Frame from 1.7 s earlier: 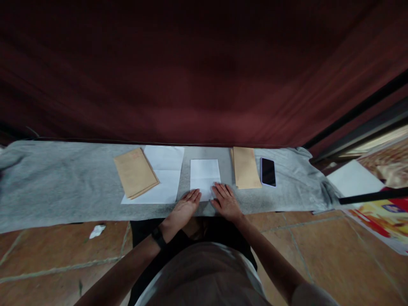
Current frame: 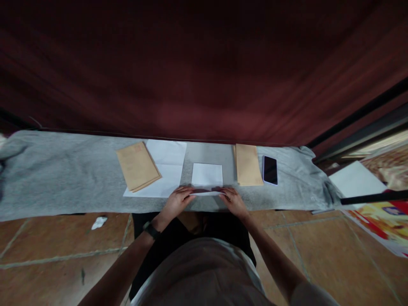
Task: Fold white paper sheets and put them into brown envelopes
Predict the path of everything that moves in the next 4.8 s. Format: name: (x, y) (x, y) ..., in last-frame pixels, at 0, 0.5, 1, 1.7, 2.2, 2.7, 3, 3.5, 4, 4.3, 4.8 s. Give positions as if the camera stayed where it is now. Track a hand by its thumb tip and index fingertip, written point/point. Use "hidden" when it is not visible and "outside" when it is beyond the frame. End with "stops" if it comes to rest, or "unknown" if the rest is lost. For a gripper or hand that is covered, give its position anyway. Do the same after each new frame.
folded white paper sheet: (207, 181) (207, 178) (207, 176) stops
left hand: (195, 196)/(196, 194) (195, 182)/(193, 187) (195, 177)/(193, 181) (196, 173)/(191, 176) (196, 170)/(191, 172) (197, 170)/(191, 170) (197, 170)/(192, 172) (197, 169)/(191, 171) (208, 184)/(204, 172) (203, 182)/(198, 171) (203, 183)/(201, 170)
right hand: (220, 195)/(217, 193) (220, 182)/(221, 183) (219, 180)/(222, 177) (219, 175)/(223, 171) (219, 171)/(223, 169) (207, 181)/(208, 171) (206, 184)/(207, 173) (207, 179)/(209, 170) (208, 181)/(209, 170) (216, 179)/(217, 169) (206, 187)/(206, 177)

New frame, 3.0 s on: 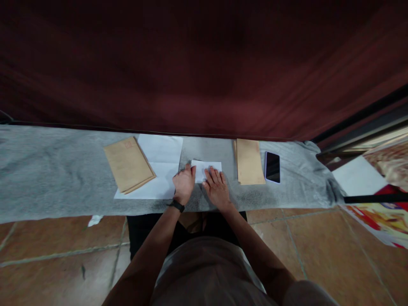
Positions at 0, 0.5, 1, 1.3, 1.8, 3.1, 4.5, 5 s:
left hand: (195, 168)/(189, 170) (195, 168)/(188, 169) (207, 183)/(202, 170) (202, 181)/(196, 169) (201, 182)/(199, 169) (207, 187)/(206, 172) (202, 177)/(196, 164) (204, 179)/(200, 166)
right hand: (204, 184)/(206, 171) (206, 179)/(208, 168) (207, 180)/(208, 168) (215, 178)/(217, 167) (205, 187)/(205, 175) (211, 187)/(213, 174) (212, 176)/(216, 165) (212, 177)/(218, 165)

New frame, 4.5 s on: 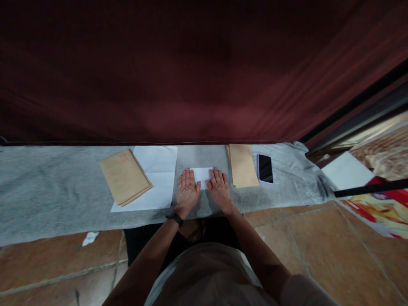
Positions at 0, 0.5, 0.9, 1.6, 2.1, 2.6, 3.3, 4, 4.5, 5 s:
left hand: (198, 184)/(192, 171) (201, 186)/(195, 174) (196, 189)/(190, 178) (195, 190)/(189, 178) (202, 201)/(199, 187) (190, 186)/(187, 178) (193, 182)/(190, 184) (197, 185)/(194, 178) (195, 181)/(187, 170) (199, 186)/(192, 186)
right hand: (207, 182)/(211, 171) (208, 182)/(213, 171) (208, 182)/(212, 170) (209, 199)/(210, 186) (210, 200)/(212, 186) (211, 200)/(212, 186) (209, 198)/(210, 183) (208, 186)/(202, 187) (209, 189)/(203, 188) (211, 187)/(207, 187)

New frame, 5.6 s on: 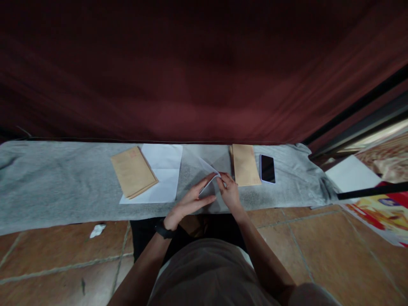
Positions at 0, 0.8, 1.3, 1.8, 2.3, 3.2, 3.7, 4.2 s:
folded white paper sheet: (209, 174) (209, 175) (202, 175) (202, 187) (201, 181) (206, 177) (207, 177) (204, 181)
left hand: (217, 198)/(217, 176) (203, 182)/(201, 177) (205, 185)/(202, 178) (186, 182)/(190, 181) (199, 190)/(195, 188) (197, 180)/(193, 176) (195, 183)/(195, 185) unknown
right hand: (218, 179)/(213, 176) (218, 179)/(215, 177) (220, 178)/(217, 177) (215, 183)/(210, 175) (215, 174)/(211, 165) (216, 164)/(215, 160) (216, 161)/(215, 160) (217, 169)/(216, 168)

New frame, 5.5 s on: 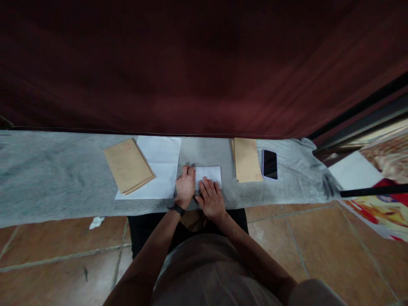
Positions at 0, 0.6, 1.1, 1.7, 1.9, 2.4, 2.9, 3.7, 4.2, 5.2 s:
left hand: (194, 172)/(194, 169) (210, 200)/(203, 182) (205, 202)/(196, 185) (200, 199)/(197, 185) (201, 195)/(199, 181) (211, 186)/(206, 172) (210, 189)/(198, 175) (209, 186)/(206, 172) (205, 187)/(206, 173) (207, 189)/(205, 175)
right hand: (197, 198)/(200, 183) (204, 198)/(201, 184) (208, 196)/(211, 182) (203, 188)/(202, 176) (201, 190)/(199, 177) (205, 191)/(202, 177) (216, 188)/(217, 176) (217, 188)/(218, 175) (208, 183)/(207, 173) (213, 182)/(216, 171)

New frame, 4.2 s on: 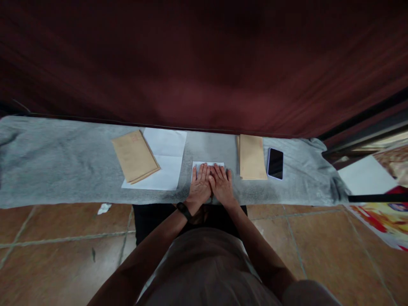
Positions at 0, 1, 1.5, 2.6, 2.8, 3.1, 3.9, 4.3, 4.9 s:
left hand: (208, 182)/(210, 168) (209, 184)/(208, 170) (205, 188)/(208, 174) (206, 198)/(207, 182) (206, 199)/(203, 183) (207, 199)/(202, 184) (210, 199)/(209, 183) (209, 200)/(203, 183) (213, 189)/(211, 175)
right hand: (211, 178)/(211, 168) (216, 178)/(219, 167) (208, 185)/(208, 174) (208, 195)/(208, 182) (212, 196)/(213, 182) (215, 196)/(217, 182) (212, 194)/(212, 181) (217, 195)/(219, 181) (218, 195)/(219, 181)

